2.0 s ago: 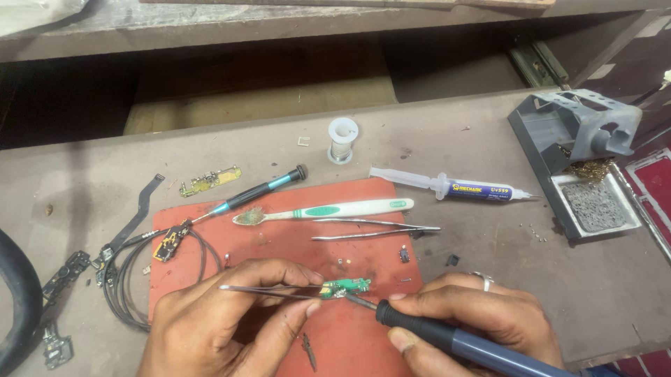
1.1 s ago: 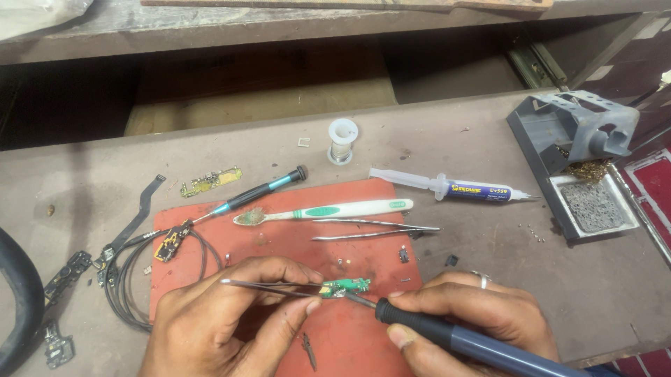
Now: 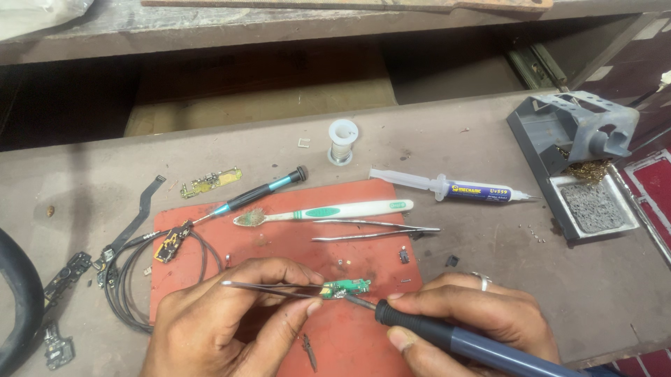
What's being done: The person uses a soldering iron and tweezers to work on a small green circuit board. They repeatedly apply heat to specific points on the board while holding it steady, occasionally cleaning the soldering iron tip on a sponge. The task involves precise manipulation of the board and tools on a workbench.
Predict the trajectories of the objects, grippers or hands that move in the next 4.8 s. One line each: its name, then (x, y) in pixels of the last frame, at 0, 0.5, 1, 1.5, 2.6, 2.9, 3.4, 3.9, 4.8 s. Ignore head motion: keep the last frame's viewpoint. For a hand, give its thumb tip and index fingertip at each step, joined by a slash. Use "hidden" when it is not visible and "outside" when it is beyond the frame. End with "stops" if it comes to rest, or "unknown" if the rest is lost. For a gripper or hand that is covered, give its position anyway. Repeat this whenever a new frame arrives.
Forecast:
right hand: (401, 338)/(398, 305) (408, 331)/(405, 298) (415, 338)/(402, 304) (409, 333)/(402, 300) stops

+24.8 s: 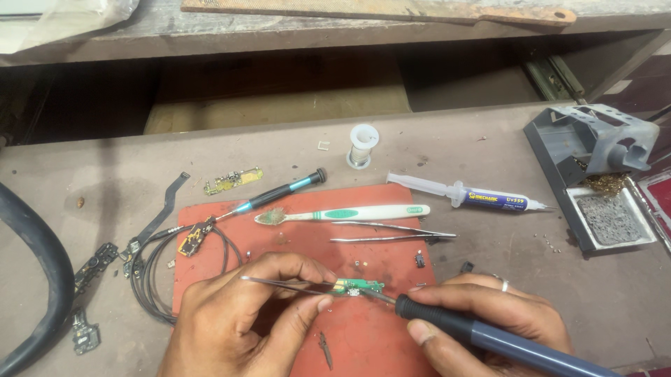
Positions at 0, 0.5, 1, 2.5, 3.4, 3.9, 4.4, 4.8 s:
blue and black soldering iron: (479, 335) (479, 336) (480, 339) (479, 339) (477, 335) (481, 333) (596, 319) outside
dark metal tweezers: (289, 284) (290, 283) (291, 282) (291, 282) (291, 282) (280, 274) (387, 246) outside
left hand: (317, 302)/(316, 276) (316, 302)/(316, 277) (319, 302)/(317, 276) (319, 301)/(318, 277) (321, 300)/(320, 277) (312, 295)/(309, 265) (412, 260)/(415, 224) outside
right hand: (422, 329)/(420, 294) (419, 330)/(418, 297) (422, 331)/(420, 298) (421, 332)/(418, 298) (420, 326)/(418, 296) (424, 325)/(422, 294) (522, 302)/(518, 260) outside

